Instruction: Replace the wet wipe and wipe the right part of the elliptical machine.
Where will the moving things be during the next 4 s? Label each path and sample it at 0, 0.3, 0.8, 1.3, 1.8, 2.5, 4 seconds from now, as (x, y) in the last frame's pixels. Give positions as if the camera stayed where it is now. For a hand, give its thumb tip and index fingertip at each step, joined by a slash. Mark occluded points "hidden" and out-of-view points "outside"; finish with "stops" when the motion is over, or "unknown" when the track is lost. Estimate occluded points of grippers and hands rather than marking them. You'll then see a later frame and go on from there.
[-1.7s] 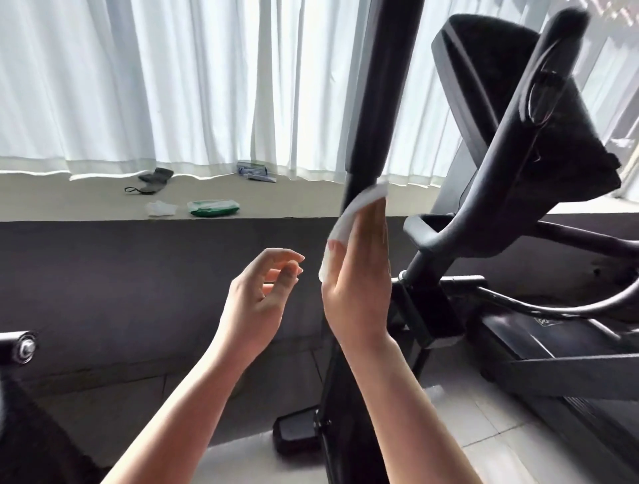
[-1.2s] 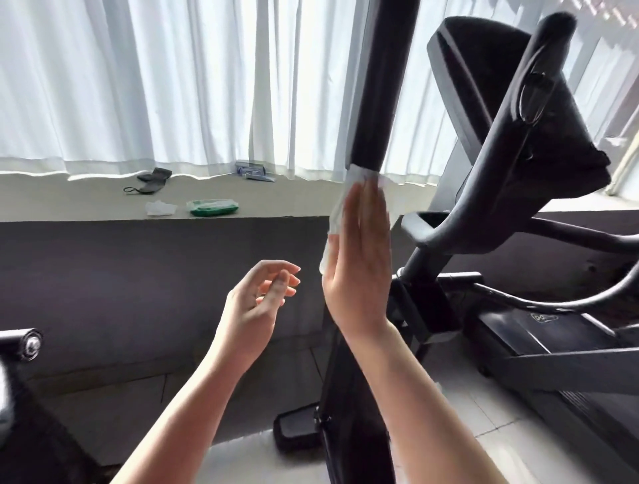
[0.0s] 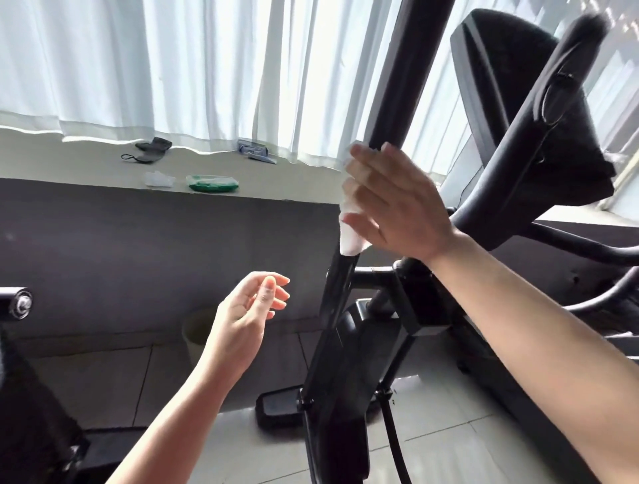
white wet wipe: (352, 205) (330, 281) (352, 205) (329, 286) (331, 269) (342, 241) (333, 289)
left hand: (268, 279)/(288, 285) (267, 281)/(285, 291) (269, 291)/(289, 297) (284, 295)/(297, 297) (285, 291)/(295, 286) (303, 273)/(314, 254) (296, 278)/(304, 267)
right hand: (340, 197)/(352, 174) (319, 285)/(320, 269) (343, 206)/(346, 187) (332, 277)/(324, 261) (321, 276)/(323, 258) (328, 259)/(328, 229) (321, 302)/(339, 272)

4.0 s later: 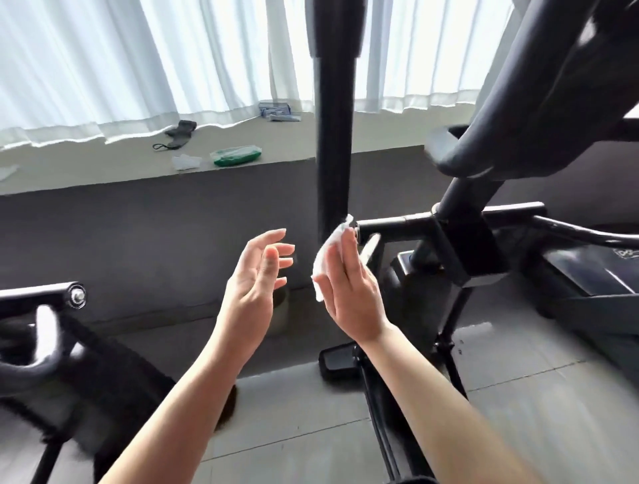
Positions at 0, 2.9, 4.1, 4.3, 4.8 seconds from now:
white wet wipe: (329, 251) (329, 189) (329, 263) (323, 156) (335, 215)
left hand: (272, 245)/(287, 230) (317, 233)/(304, 188) (266, 275)/(285, 254) (271, 273)/(294, 265) (255, 248)/(285, 237)
right hand: (319, 267)/(330, 230) (333, 183)/(325, 175) (321, 250)/(333, 247) (311, 119)/(337, 136) (304, 205)/(333, 207)

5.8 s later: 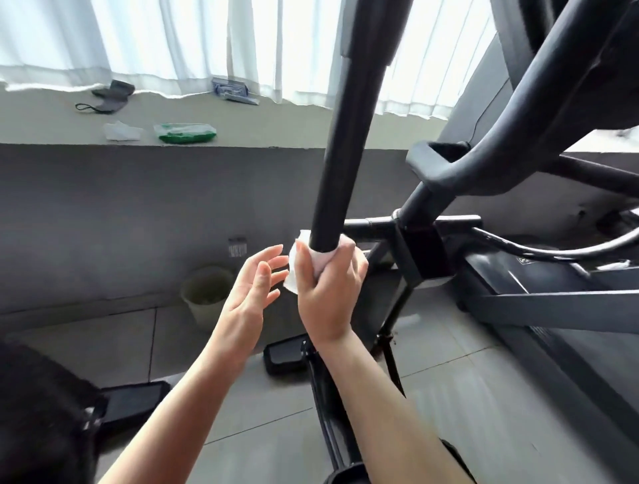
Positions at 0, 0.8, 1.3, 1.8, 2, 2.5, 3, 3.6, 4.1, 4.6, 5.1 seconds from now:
white wet wipe: (315, 261) (317, 273) (326, 262) (329, 243) (332, 250) (323, 290) (329, 259) (330, 293) (327, 150) (311, 280) (326, 273)
left hand: (264, 264)/(285, 247) (305, 289)/(316, 267) (315, 294)/(316, 268) (345, 298)/(316, 267) (343, 296)/(316, 265) (348, 300)/(316, 266) (339, 295)/(315, 264) (314, 294)/(297, 266) (287, 197)/(258, 137) (297, 231)/(296, 200) (316, 280)/(318, 248)
right hand: (300, 242)/(321, 239) (318, 282)/(319, 269) (342, 291)/(313, 270) (357, 267)/(328, 237) (344, 269)/(326, 243) (334, 275)/(311, 268) (326, 264)/(309, 274) (344, 300)/(313, 251) (330, 115)/(344, 108) (300, 271)/(312, 259) (319, 290)/(315, 261)

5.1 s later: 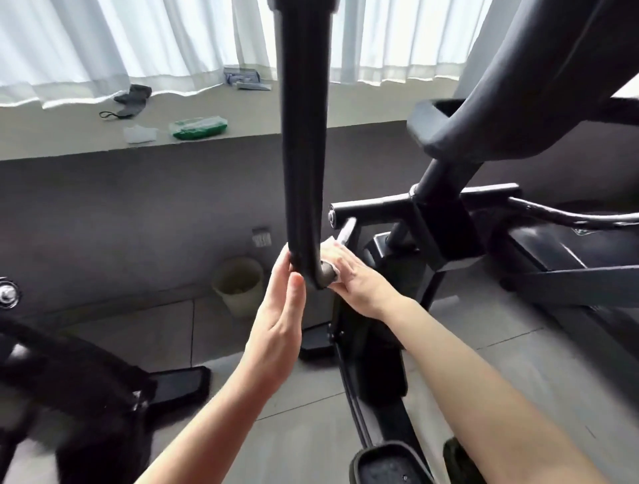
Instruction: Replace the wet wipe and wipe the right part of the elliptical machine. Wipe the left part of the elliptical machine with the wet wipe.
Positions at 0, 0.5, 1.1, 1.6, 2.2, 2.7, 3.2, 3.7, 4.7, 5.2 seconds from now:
white wet wipe: (332, 261) (345, 232) (360, 305) outside hidden hidden hidden hidden hidden hidden
left hand: (298, 273)/(301, 237) (311, 274)/(287, 239) (335, 330)/(296, 278) outside unknown
right hand: (326, 280)/(320, 249) (340, 243)/(325, 239) (376, 299)/(350, 278) outside unknown

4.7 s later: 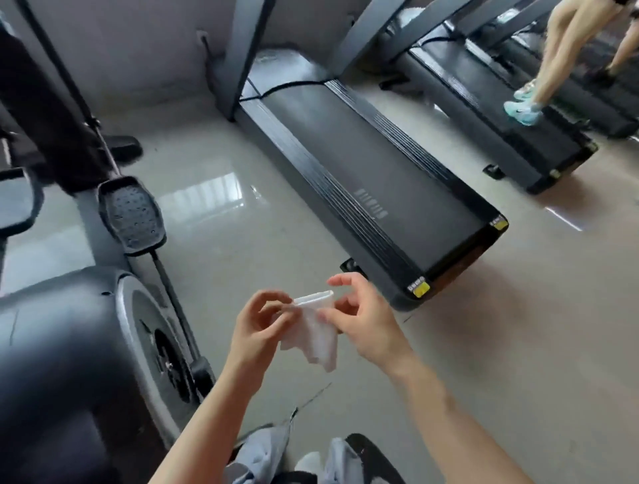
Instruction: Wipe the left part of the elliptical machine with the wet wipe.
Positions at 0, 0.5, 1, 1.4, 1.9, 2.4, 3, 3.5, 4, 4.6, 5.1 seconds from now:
white wet wipe: (312, 327) (208, 101) outside outside outside outside outside outside outside outside outside
left hand: (304, 314)/(293, 304) (199, 79)/(183, 74) outside outside outside outside outside outside outside outside outside
right hand: (316, 311)/(325, 288) (200, 95)/(200, 92) outside outside outside outside outside outside outside outside outside

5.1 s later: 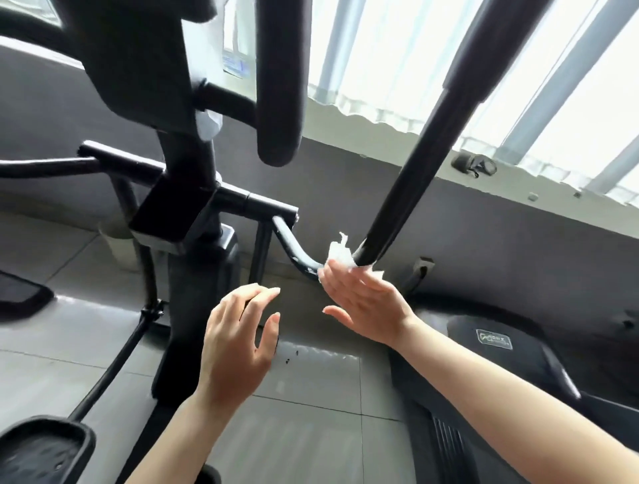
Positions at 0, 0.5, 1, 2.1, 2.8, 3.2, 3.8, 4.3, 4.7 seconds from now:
white wet wipe: (346, 259) (360, 237) (336, 261) (285, 230) (285, 234) (293, 244) (313, 264) (243, 295) (254, 234)
left hand: (273, 314)/(273, 288) (283, 315)/(280, 287) (199, 261)/(192, 225) (191, 267)/(169, 228) (197, 273)/(176, 233) (201, 279)/(177, 232) (197, 268)/(179, 230) (234, 285)/(238, 293) (247, 232)/(244, 237)
right hand: (331, 299)/(336, 258) (364, 243)/(364, 256) (332, 272)/(341, 279) (274, 266)/(284, 247) (277, 239)/(278, 230) (286, 267)/(286, 266) (311, 285)/(305, 293) (258, 290)/(251, 267) (329, 236)/(325, 228)

